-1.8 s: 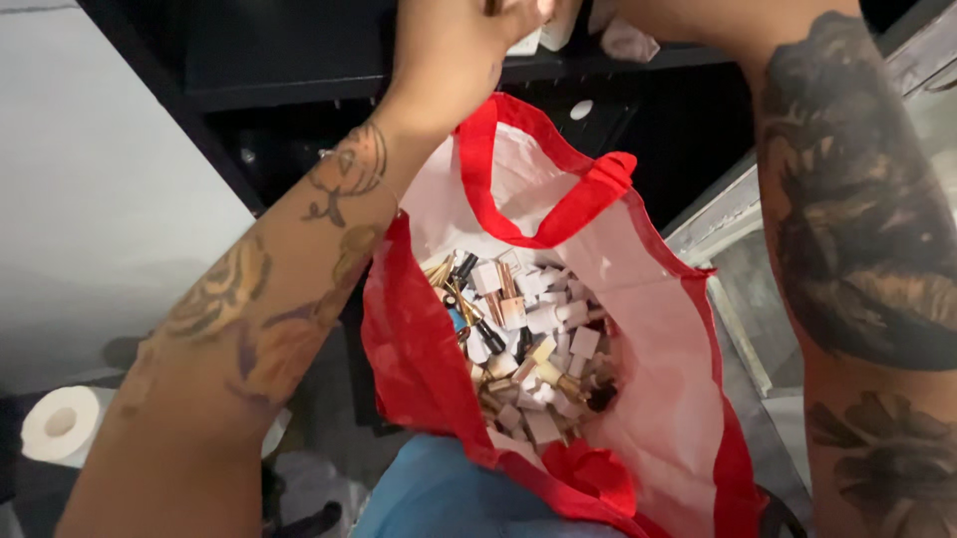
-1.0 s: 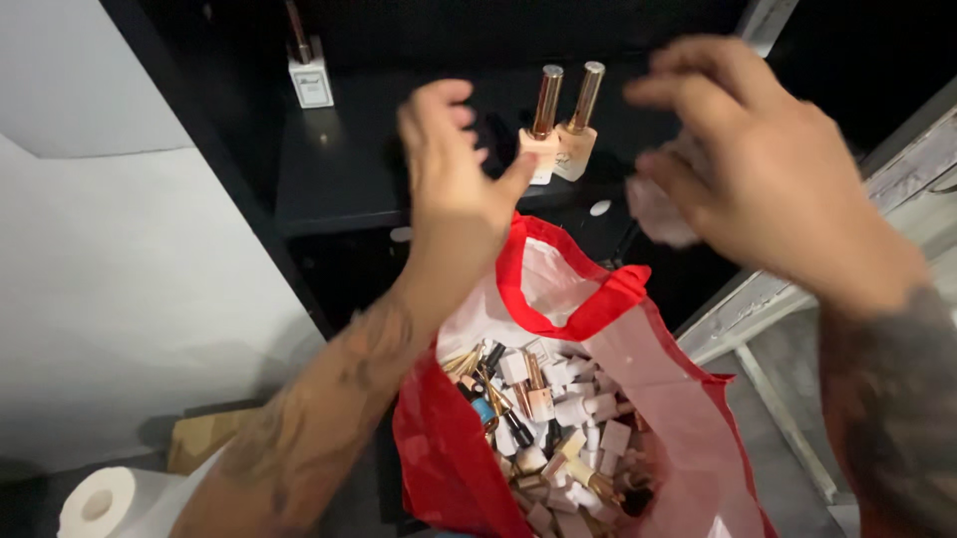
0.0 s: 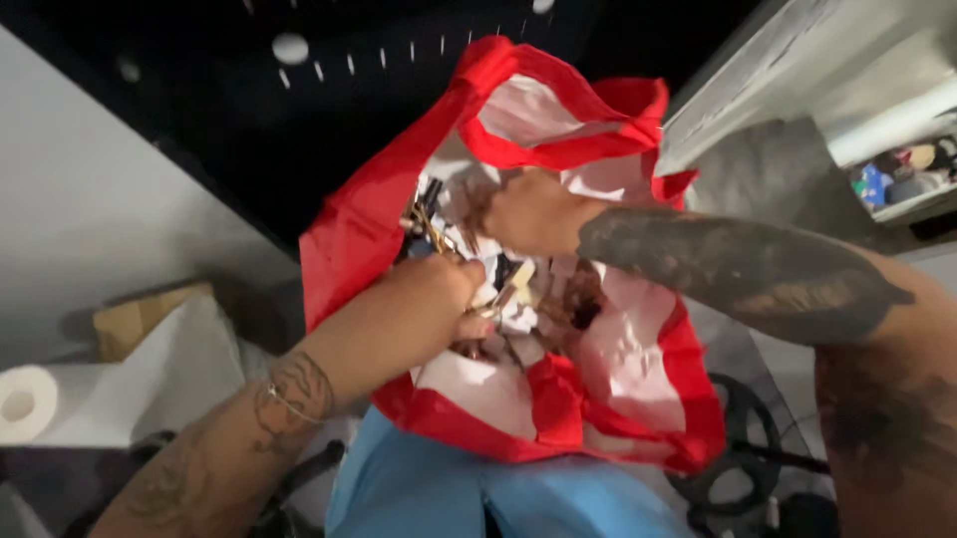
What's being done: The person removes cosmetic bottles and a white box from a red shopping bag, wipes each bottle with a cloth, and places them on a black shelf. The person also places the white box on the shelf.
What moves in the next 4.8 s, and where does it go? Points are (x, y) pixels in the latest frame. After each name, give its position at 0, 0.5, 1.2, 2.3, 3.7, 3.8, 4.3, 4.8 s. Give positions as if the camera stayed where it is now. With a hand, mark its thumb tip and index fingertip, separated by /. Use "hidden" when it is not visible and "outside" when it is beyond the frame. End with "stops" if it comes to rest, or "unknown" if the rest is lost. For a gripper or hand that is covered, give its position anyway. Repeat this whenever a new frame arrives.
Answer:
red shopping bag: (516, 269) (509, 287) (525, 283) (508, 252) (500, 285) (499, 285) (481, 279) (487, 263)
left hand: (488, 334)/(468, 303) (488, 342)/(488, 298) (502, 328)/(485, 291) outside (464, 345)/(458, 338) (441, 322)/(449, 309) (427, 318)/(423, 274) (505, 368)/(541, 338)
right hand: (498, 230)/(505, 234) (497, 217)/(509, 231) (495, 261)/(487, 238) (494, 166)/(479, 71) (516, 245)/(494, 233) (508, 242)/(487, 230) (470, 241)/(457, 232) (414, 206)/(409, 199)

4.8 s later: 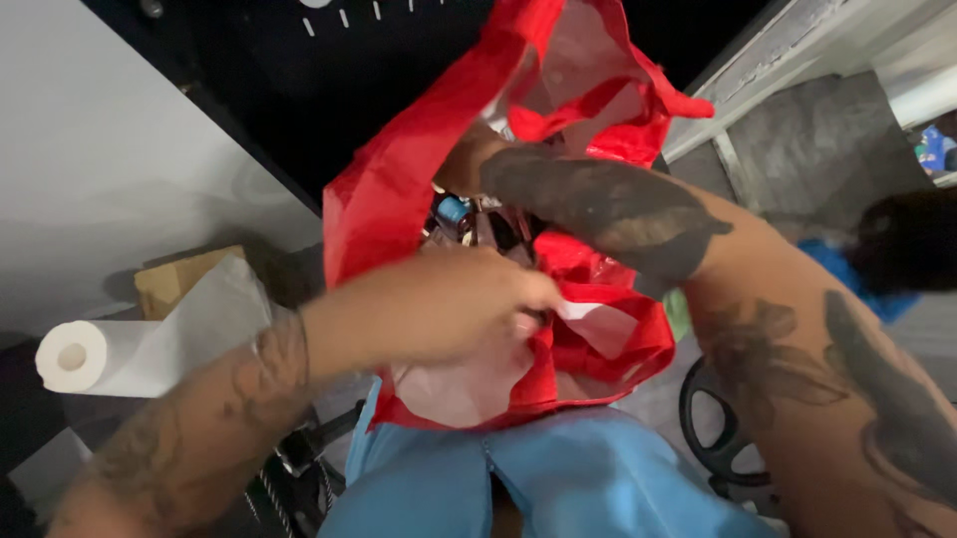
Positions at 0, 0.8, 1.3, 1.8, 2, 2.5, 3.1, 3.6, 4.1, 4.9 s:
red shopping bag: (501, 232) (510, 243) (511, 237) (522, 246) (549, 256) (576, 269) (562, 293) (549, 289) (514, 304) (559, 268)
pale pink cloth: hidden hidden (546, 263) (571, 274) (658, 287) (707, 250) (635, 418) hidden hidden (598, 263)
peach nail polish bottle with gold cap: hidden (470, 214) (472, 223) (479, 241) (475, 237) (508, 277) (535, 307) (488, 343) (469, 339) (435, 259)
peach nail polish bottle with gold cap: hidden hidden hidden hidden hidden hidden hidden hidden (484, 316) (495, 206)
left hand: (516, 333)/(552, 304) (464, 237)/(436, 168) (500, 268)/(468, 173) (500, 259)/(482, 218) (499, 263)/(483, 234) (530, 304)/(507, 272) (554, 331)/(544, 298) (474, 366)/(477, 315) (459, 357)/(459, 327) (479, 297)/(476, 254)
right hand: (429, 176)/(423, 169) (487, 196)/(477, 188) (508, 218)/(483, 190) (554, 262)/(566, 198) (648, 300)/(647, 275) (684, 250)/(675, 202) (586, 356)/(557, 317) (513, 286)/(491, 262) (483, 270)/(464, 253) (545, 217)/(517, 189)

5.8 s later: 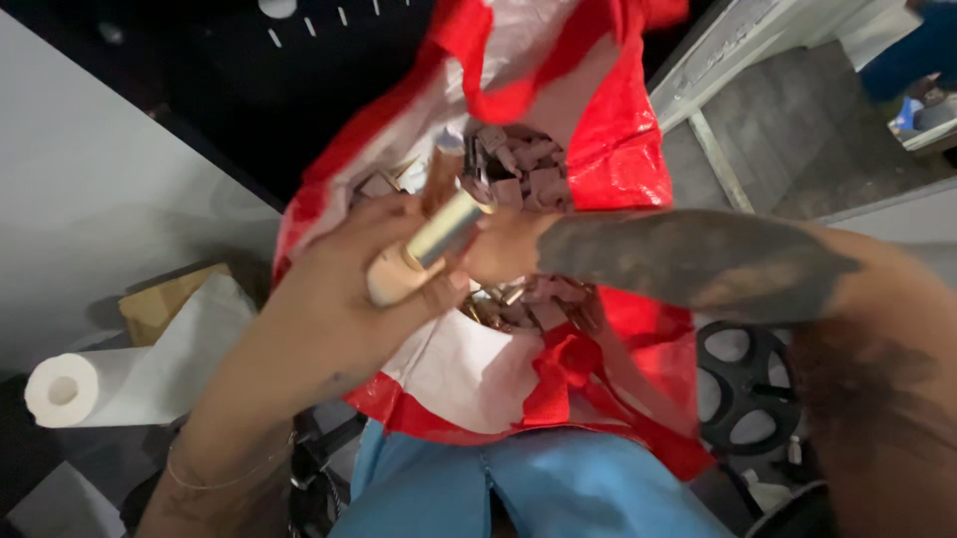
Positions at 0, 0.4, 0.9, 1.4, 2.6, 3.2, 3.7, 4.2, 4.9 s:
red shopping bag: (501, 247) (492, 247) (474, 250) (488, 243) (342, 358) stops
pale pink cloth: hidden hidden hidden hidden outside outside outside outside (420, 41)
peach nail polish bottle with gold cap: (419, 254) (393, 255) (403, 257) (390, 238) outside outside outside outside outside
peach nail polish bottle with gold cap: (446, 225) (443, 241) (452, 248) (440, 227) outside outside outside outside outside
peach nail polish bottle with blue-topped gold cap: (441, 179) (410, 191) (417, 186) (401, 149) hidden hidden hidden hidden hidden
left hand: (465, 283)/(457, 247) (441, 288)/(437, 250) (449, 289)/(439, 245) (450, 273)/(448, 237) outside outside outside outside outside
right hand: (484, 236)/(473, 241) (485, 205)/(481, 201) (437, 252)/(435, 242) (427, 254)/(426, 235) outside outside outside outside outside

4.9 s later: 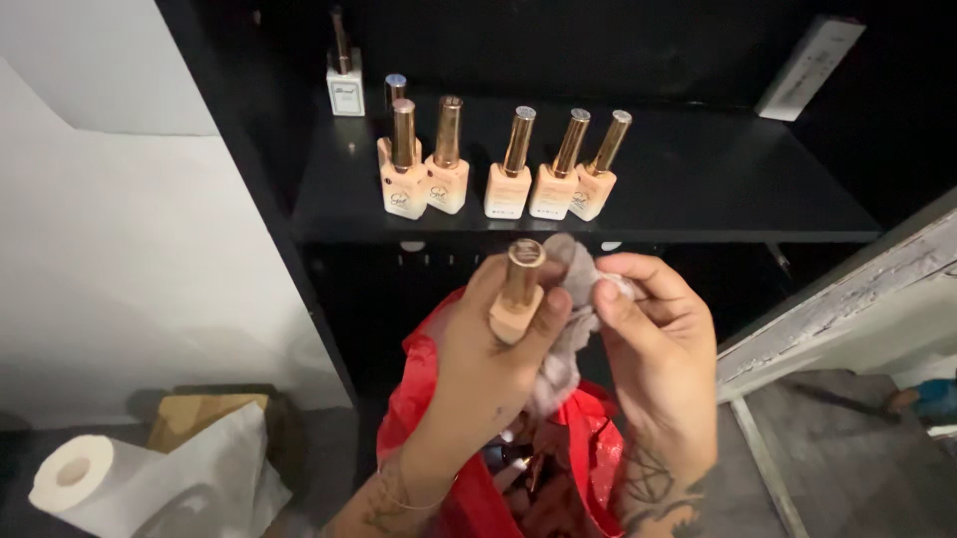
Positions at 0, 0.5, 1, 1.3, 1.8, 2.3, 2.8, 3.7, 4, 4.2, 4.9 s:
pale pink cloth: (565, 321) (536, 315) (534, 313) (552, 298) (580, 282) (590, 318) (554, 316) (589, 334) (594, 347) (586, 312) (559, 292)
peach nail polish bottle with gold cap: (517, 296) (430, 302) (381, 276) (388, 258) (447, 252) (520, 303) (573, 292) (550, 330) (557, 346) (553, 325) (560, 278)
left hand: (562, 292)/(551, 271) (491, 287)/(479, 274) (450, 264)/(438, 258) (455, 253)/(440, 244) (498, 265)/(485, 254) (556, 328)/(509, 304) (535, 345)/(517, 324) (561, 375)/(544, 354) (583, 399)/(583, 377) (554, 363)/(544, 338) (554, 327)/(537, 279)
right hand: (610, 289)/(606, 263) (593, 292)/(603, 268) (626, 271)/(599, 272) (670, 248)/(623, 231) (584, 263)/(561, 227) (569, 299)/(549, 265) (543, 316)/(569, 277) (576, 298)/(578, 269) (578, 300)/(572, 277) (613, 280)/(602, 261) (593, 282)/(574, 268)

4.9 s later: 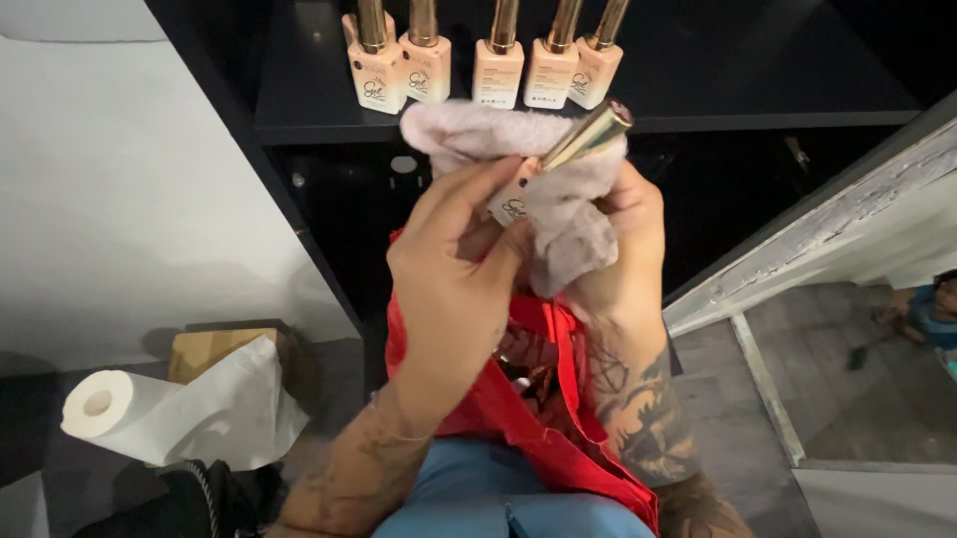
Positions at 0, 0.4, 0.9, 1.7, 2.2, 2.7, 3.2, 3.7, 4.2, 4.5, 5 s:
pale pink cloth: (546, 187) (577, 217) (575, 197) (552, 219) (535, 227) (532, 242) (531, 219) (564, 238) (592, 224) (673, 171) (740, 125)
peach nail polish bottle with gold cap: (546, 167) (555, 190) (565, 206) (513, 234) (498, 249) (485, 234) (502, 261) (547, 186) (488, 126) (659, 86) (812, 16)
left hand: (537, 222)/(517, 166) (530, 220)/(509, 174) (536, 227)/(520, 179) (446, 214)/(473, 212) (446, 205)/(426, 182) (437, 193)/(414, 165) (446, 185)/(433, 147) (503, 201)/(483, 166) (515, 129)/(493, 102) (677, 97)/(640, 64) (644, 99)/(643, 34)
right hand: (584, 173)/(563, 158) (607, 184)/(572, 173) (627, 168)/(590, 175) (549, 206)/(541, 200) (506, 240)/(513, 216) (503, 257)/(505, 233) (499, 245)/(496, 191) (547, 248)/(558, 194) (597, 204)/(594, 192) (648, 143)/(665, 127) (778, 76)/(797, 40)

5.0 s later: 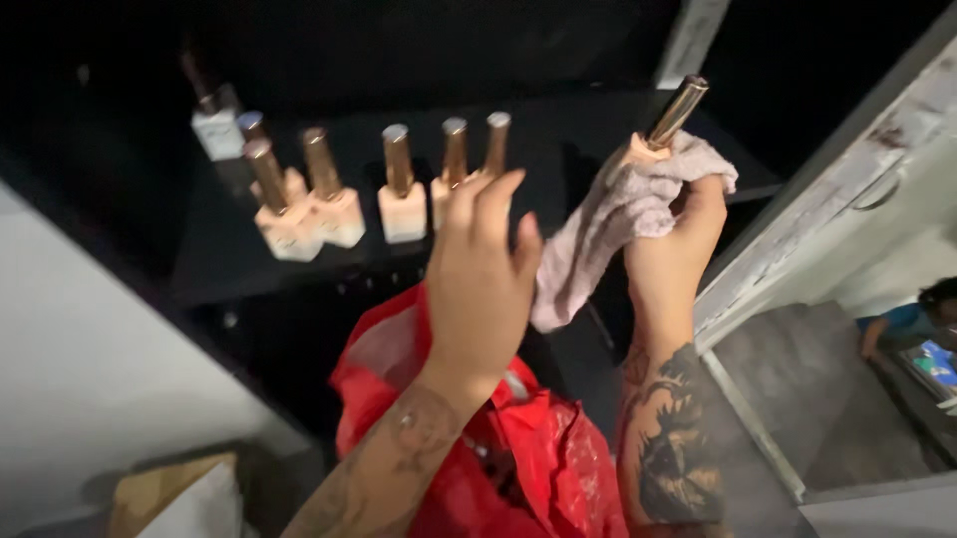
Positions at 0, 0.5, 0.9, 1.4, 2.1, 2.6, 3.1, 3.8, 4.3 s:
pale pink cloth: (628, 217) (624, 209) (629, 229) (755, 239) (645, 257) (600, 290) (591, 308) (572, 315) (584, 284)
peach nail polish bottle with gold cap: (495, 155) (495, 155) (495, 155) (495, 155) (495, 155) (598, 224) (581, 256) (559, 290) (526, 289)
peach nail polish bottle with gold cap: (658, 131) (605, 149) (605, 178) (597, 163) (582, 164) stops
left hand: (532, 219)/(517, 173) (539, 223)/(543, 183) (607, 199)/(581, 149) (609, 177)/(587, 145) (537, 141)/(496, 112) (636, 210)/(600, 194) (551, 292)/(521, 239) (516, 286)/(514, 243) (551, 285)/(519, 243)
right hand: (647, 177)/(653, 150) (605, 200)/(619, 185) (601, 212)/(614, 191) (798, 227)/(763, 214) (660, 229)/(659, 211) (606, 246)/(580, 207) (608, 249)/(565, 255) (553, 275)/(548, 257) (577, 277)/(581, 245)

